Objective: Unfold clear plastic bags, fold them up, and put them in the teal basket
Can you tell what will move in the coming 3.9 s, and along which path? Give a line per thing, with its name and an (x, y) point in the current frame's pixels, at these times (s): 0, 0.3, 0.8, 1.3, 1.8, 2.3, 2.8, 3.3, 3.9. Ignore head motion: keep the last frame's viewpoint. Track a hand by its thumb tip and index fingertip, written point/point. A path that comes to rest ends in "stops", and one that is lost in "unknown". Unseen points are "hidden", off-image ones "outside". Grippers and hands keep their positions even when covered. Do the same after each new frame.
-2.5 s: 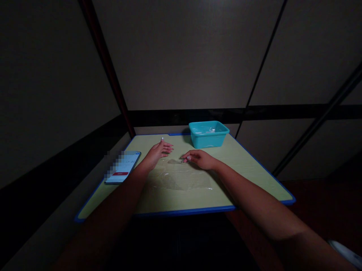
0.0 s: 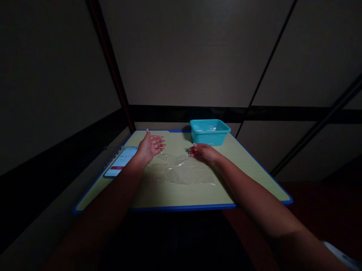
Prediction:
left hand: (148, 128)/(161, 137) (168, 142)/(164, 145) (169, 156)/(168, 153) (163, 152)/(163, 153) (160, 131)/(166, 141) (163, 133)/(172, 146) (159, 131)/(167, 144) (149, 128)/(163, 140) (160, 132)/(172, 146)
right hand: (193, 145)/(191, 150) (188, 152)/(185, 148) (186, 171)/(184, 153) (186, 171)/(183, 152) unknown

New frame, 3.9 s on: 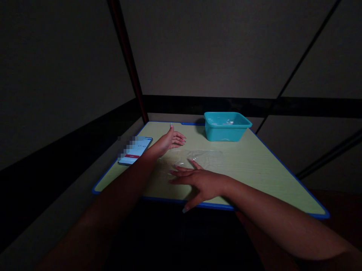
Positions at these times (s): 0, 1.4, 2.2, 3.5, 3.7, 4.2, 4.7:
right hand: (187, 213)/(167, 183) (182, 206)/(168, 174) (192, 160)/(187, 149) (182, 209)/(166, 188) (180, 208)/(164, 183) (177, 193)/(165, 174) (177, 195)/(165, 172)

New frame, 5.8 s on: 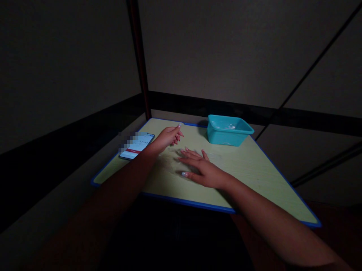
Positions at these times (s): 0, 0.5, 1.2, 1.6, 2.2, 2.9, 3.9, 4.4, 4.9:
left hand: (181, 124)/(182, 136) (181, 126)/(182, 136) (180, 123)/(184, 136) (161, 115)/(164, 129) (157, 114)/(160, 130) (157, 115)/(163, 124) (173, 123)/(193, 134) (158, 113)/(176, 119) (167, 119)/(162, 132)
right hand: (184, 175)/(176, 160) (206, 145)/(205, 145) (203, 150)/(204, 153) (202, 150)/(204, 155) (203, 150)/(204, 155) (203, 151)/(204, 155) (203, 150)/(204, 154) (208, 142)/(209, 146) (214, 135)/(220, 146)

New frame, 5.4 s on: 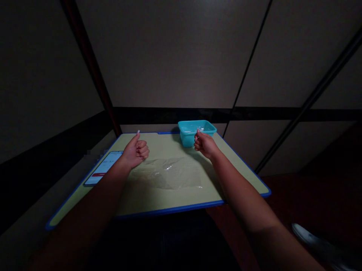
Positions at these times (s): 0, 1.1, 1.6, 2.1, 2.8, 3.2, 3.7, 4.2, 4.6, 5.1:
left hand: (140, 132)/(136, 147) (147, 136)/(139, 148) (158, 143)/(152, 154) (163, 182)/(162, 175) (163, 179)/(161, 178) (161, 177)/(160, 177) (162, 174)/(160, 176) (164, 169)/(162, 171) (163, 165)/(161, 166) (164, 164)/(161, 165)
right hand: (197, 128)/(197, 139) (186, 209)/(164, 197) (182, 202)/(163, 192) (180, 188)/(164, 185) (187, 183)/(181, 176) (189, 180)/(189, 179) (188, 176)/(187, 178) (189, 171)/(186, 174) (186, 165)/(185, 167) (191, 161)/(191, 164)

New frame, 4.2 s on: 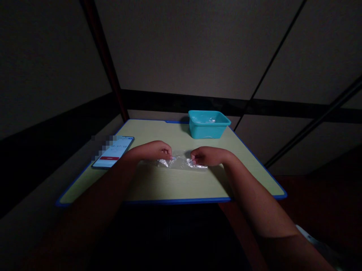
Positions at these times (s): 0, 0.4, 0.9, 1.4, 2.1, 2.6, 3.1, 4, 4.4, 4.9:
left hand: (171, 159)/(169, 160) (170, 155)/(168, 156) (171, 154)/(168, 155) (171, 150)/(169, 151) (172, 150)/(172, 146) (171, 149)/(173, 146) (172, 148)/(174, 145) (166, 139)/(159, 145) (159, 166)/(153, 160) (162, 156)/(167, 158)
right hand: (198, 163)/(194, 166) (195, 157)/(193, 159) (199, 154)/(199, 157) (198, 151)/(197, 151) (202, 151)/(199, 146) (203, 147)/(200, 146) (184, 153)/(181, 141) (184, 163)/(180, 147) stops

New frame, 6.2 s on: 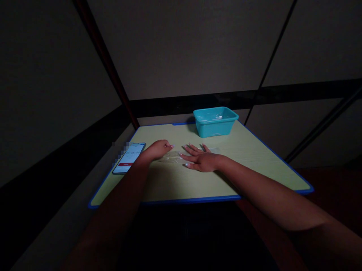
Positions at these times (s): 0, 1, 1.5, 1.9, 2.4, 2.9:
left hand: (173, 147)/(170, 151) (178, 153)/(173, 154) (179, 146)/(176, 150) (173, 153)/(171, 153) (176, 144)/(169, 149) (181, 147)/(180, 153)
right hand: (186, 167)/(180, 156) (185, 167)/(182, 149) (185, 167)/(182, 148) unknown

